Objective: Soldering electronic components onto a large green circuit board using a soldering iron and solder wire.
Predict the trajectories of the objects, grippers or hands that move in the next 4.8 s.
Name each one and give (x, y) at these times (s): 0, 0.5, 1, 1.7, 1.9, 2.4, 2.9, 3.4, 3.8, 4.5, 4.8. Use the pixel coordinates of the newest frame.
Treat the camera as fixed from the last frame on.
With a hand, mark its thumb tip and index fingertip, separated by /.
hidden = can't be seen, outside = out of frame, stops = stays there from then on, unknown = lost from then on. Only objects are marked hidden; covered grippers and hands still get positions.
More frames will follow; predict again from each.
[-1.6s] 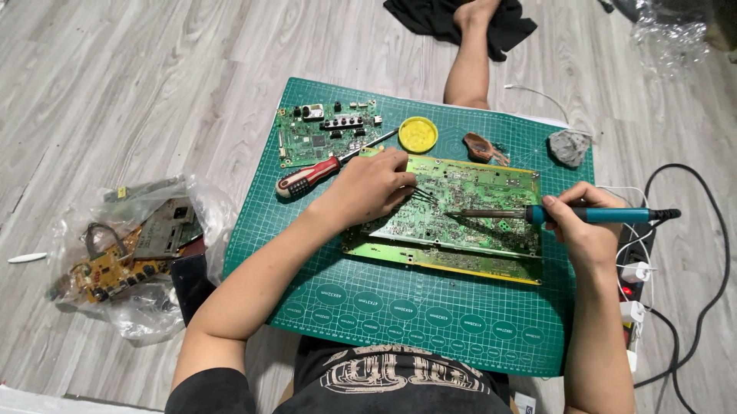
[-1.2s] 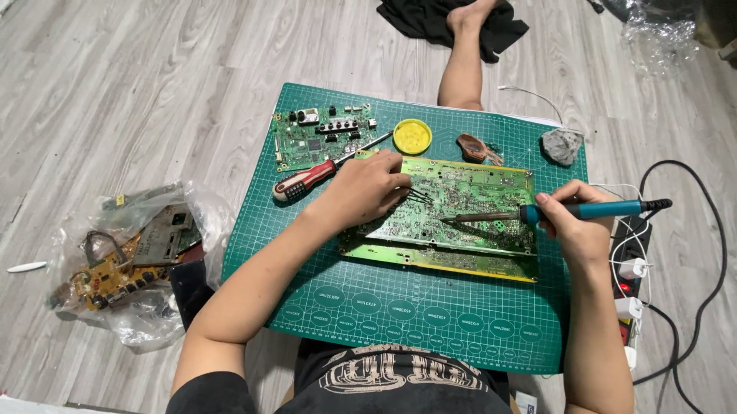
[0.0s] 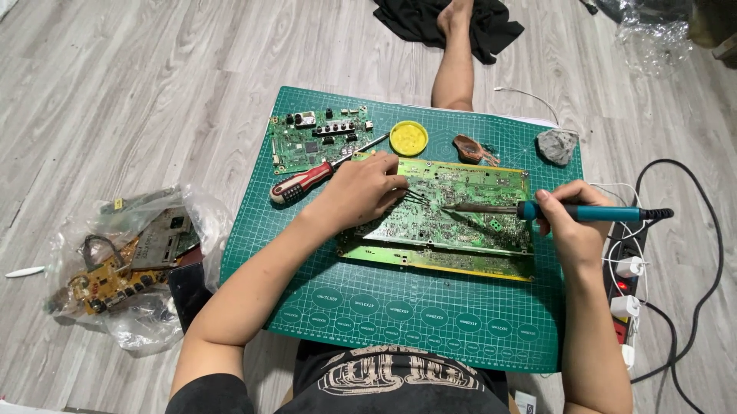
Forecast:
right hand: (539, 195)/(551, 206) (541, 195)/(551, 208) (529, 191)/(532, 203) (541, 189)/(550, 201) (531, 196)/(536, 202) (535, 195)/(541, 200) (541, 192)/(548, 199) (531, 198)/(537, 203) (537, 195)/(545, 202) (545, 192)/(554, 203) (541, 194)/(552, 204)

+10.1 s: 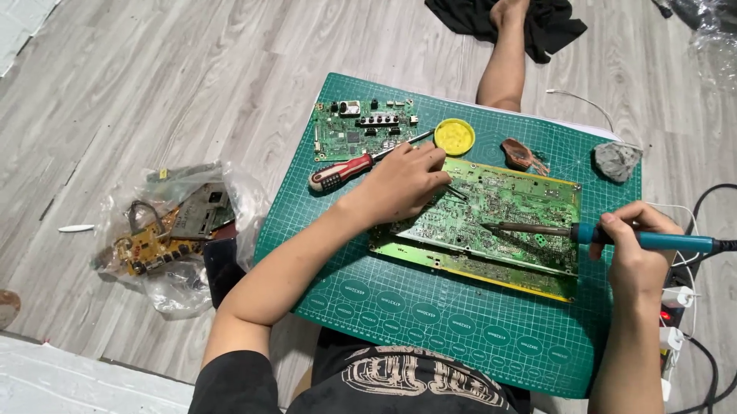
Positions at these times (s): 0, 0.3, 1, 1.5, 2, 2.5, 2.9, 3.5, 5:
metal tweezers: (448, 186) (447, 188) (447, 191) (448, 193) (451, 195) (453, 200) (455, 201) (451, 205) (443, 183)
left hand: (434, 187)/(439, 178) (431, 184)/(443, 179) (431, 184)/(441, 184) (433, 186)/(440, 186) (432, 190)/(447, 187) (433, 193)/(450, 191) (436, 194)/(448, 193) (437, 196)/(442, 193) (435, 182)/(432, 175)
right hand: (607, 219)/(610, 230) (611, 211)/(612, 231) (605, 213)/(606, 229) (611, 212)/(613, 230) (613, 208)/(613, 226) (609, 205)/(612, 225) (606, 207)/(610, 225) (608, 206)/(611, 222) (617, 207)/(622, 222)

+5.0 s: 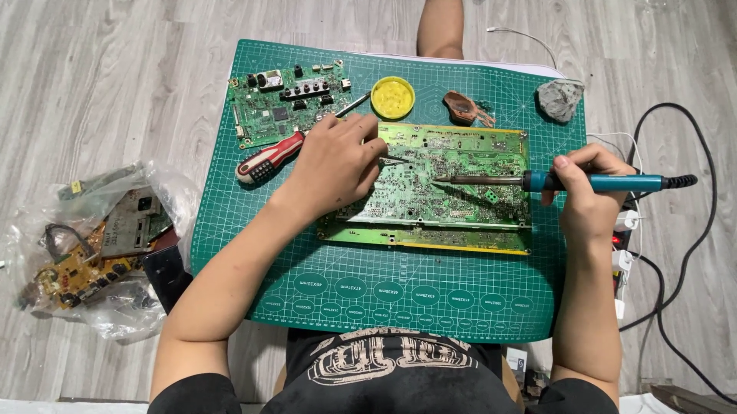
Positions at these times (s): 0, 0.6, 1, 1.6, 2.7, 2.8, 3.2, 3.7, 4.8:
right hand: (559, 160)/(565, 174) (559, 162)/(564, 174) (560, 162)/(566, 174) (557, 162)/(561, 175) (559, 160)/(564, 172) (562, 159)/(565, 171) (556, 155)/(560, 168) (571, 157)/(569, 175) (550, 168)/(549, 183)

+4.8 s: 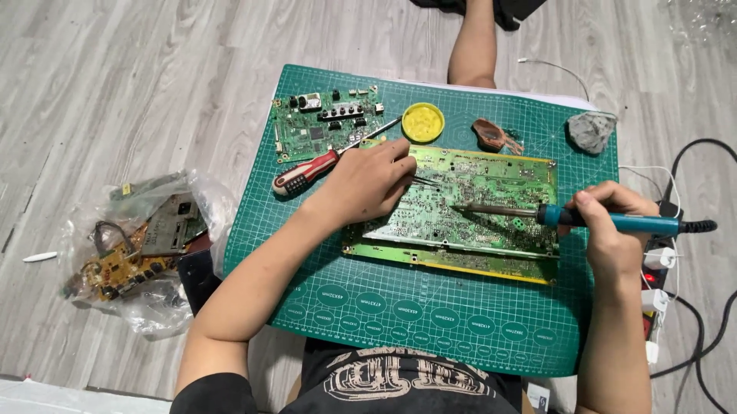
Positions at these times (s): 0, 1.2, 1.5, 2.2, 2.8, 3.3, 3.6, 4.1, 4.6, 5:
teal soldering iron: (576, 217) (569, 213) (569, 212) (571, 210) (574, 212) (582, 211) (583, 212) (586, 213) (582, 194) (596, 188)
right hand: (581, 197)/(580, 212) (576, 192)/(575, 206) (575, 190)/(573, 202) (574, 191)/(575, 204) (576, 190)/(578, 207) (587, 186)/(587, 206) (589, 187)/(586, 205) (592, 184)/(586, 201) (567, 194)/(581, 184) (594, 180)/(592, 180)

